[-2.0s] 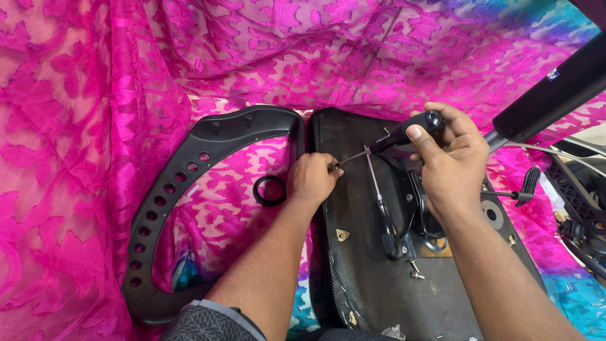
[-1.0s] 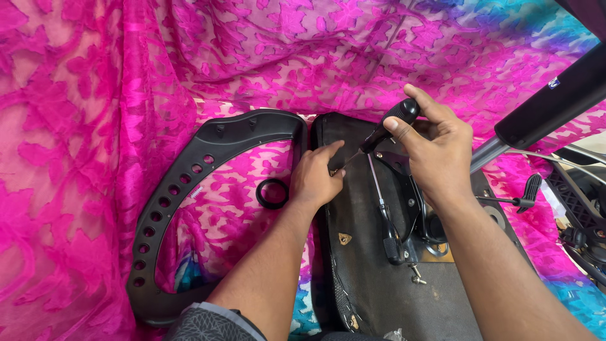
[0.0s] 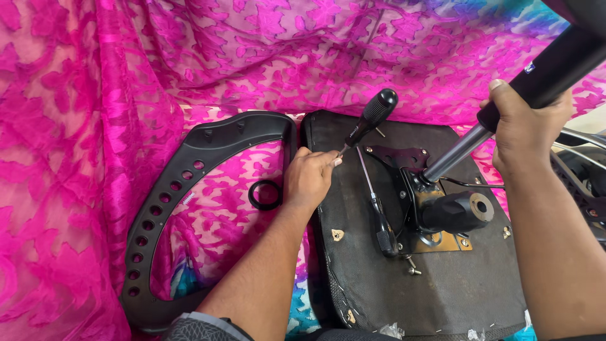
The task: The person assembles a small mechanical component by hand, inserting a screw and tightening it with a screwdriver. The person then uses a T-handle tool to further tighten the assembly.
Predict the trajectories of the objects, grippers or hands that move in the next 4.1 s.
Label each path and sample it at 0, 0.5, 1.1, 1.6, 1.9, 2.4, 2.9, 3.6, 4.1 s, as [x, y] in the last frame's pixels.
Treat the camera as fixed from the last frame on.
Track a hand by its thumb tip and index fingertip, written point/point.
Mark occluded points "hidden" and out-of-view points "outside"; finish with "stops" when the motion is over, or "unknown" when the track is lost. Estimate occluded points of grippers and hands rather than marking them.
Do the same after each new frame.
large black-handled screwdriver: [365, 125] [363, 125] [365, 127] [360, 123] [352, 121] stops
black chair base with gas lift column: [540, 83] [539, 83] [537, 82] [517, 90] stops
left hand: [336, 160]/[337, 155] [335, 161]/[337, 154] [336, 161]/[337, 156] [334, 160]/[337, 155] [333, 160]/[334, 153] [335, 162]/[333, 154] [330, 170]/[329, 161] [334, 160]/[330, 158] [339, 155]/[333, 141]
right hand: [493, 84]/[527, 75] [497, 93]/[528, 81] [492, 86]/[536, 75] [399, 117]/[434, 98] [350, 99]/[366, 75] [366, 94]/[375, 74] [365, 94]/[374, 72] [360, 93]/[371, 78] [365, 96]/[370, 76]

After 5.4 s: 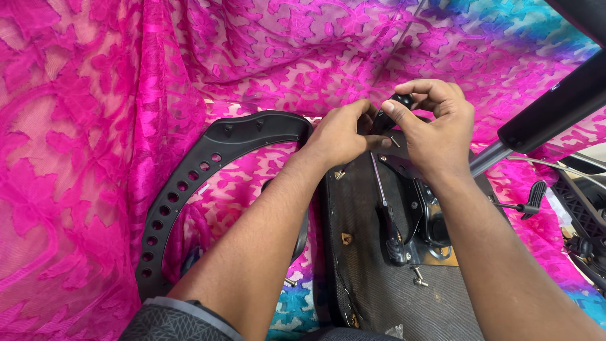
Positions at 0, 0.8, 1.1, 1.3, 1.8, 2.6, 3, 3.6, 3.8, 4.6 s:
large black-handled screwdriver: [383, 121] [379, 116] [383, 118] [382, 116] [382, 118] [383, 131] [379, 134] [383, 136] [390, 133] [385, 135]
left hand: [386, 146]/[375, 119] [377, 145]/[371, 126] [381, 146]/[378, 120] [378, 144]/[375, 117] [376, 147]/[372, 122] [342, 174]/[348, 168] [344, 174]/[349, 166] [350, 175]/[345, 166] [351, 177]/[344, 167] [343, 178]/[344, 163]
right hand: [388, 106]/[401, 87] [380, 112]/[403, 84] [387, 107]/[402, 85] [388, 105]/[403, 79] [387, 109]/[402, 85] [388, 121]/[401, 82] [383, 123]/[398, 88] [387, 126]/[404, 96] [398, 121]/[419, 91] [389, 121]/[409, 90]

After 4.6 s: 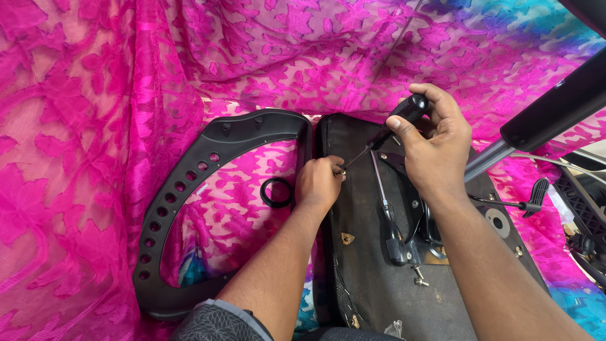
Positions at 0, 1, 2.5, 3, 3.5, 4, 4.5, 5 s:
left hand: [341, 176]/[342, 161] [341, 176]/[341, 163] [350, 175]/[348, 166] [351, 180]/[350, 171] [349, 185]/[351, 174] [344, 186]/[349, 178] stops
right hand: [389, 120]/[410, 88] [387, 111]/[401, 85] [389, 117]/[410, 80] [399, 125]/[424, 88] [404, 121]/[430, 90] [396, 119]/[419, 91] [379, 126]/[399, 91] [383, 126]/[397, 98]

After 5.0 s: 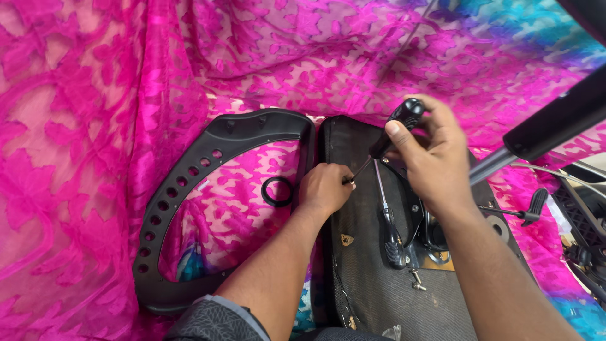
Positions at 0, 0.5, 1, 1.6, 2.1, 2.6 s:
large black-handled screwdriver: [386, 139] [482, 186] [465, 267] [453, 248] [474, 261] [413, 217]
small metal screw: [350, 182] [374, 208] [415, 248] [424, 267] stops
left hand: [351, 186]/[351, 178] [376, 202]/[373, 196] [411, 236]/[400, 243] [405, 253]/[394, 242] [412, 269]/[394, 248] [393, 243]/[398, 255]
right hand: [391, 127]/[405, 101] [488, 132]/[481, 123] [427, 249]/[437, 242] [437, 268]/[442, 254] [436, 243]/[447, 238] [427, 194]/[442, 176]

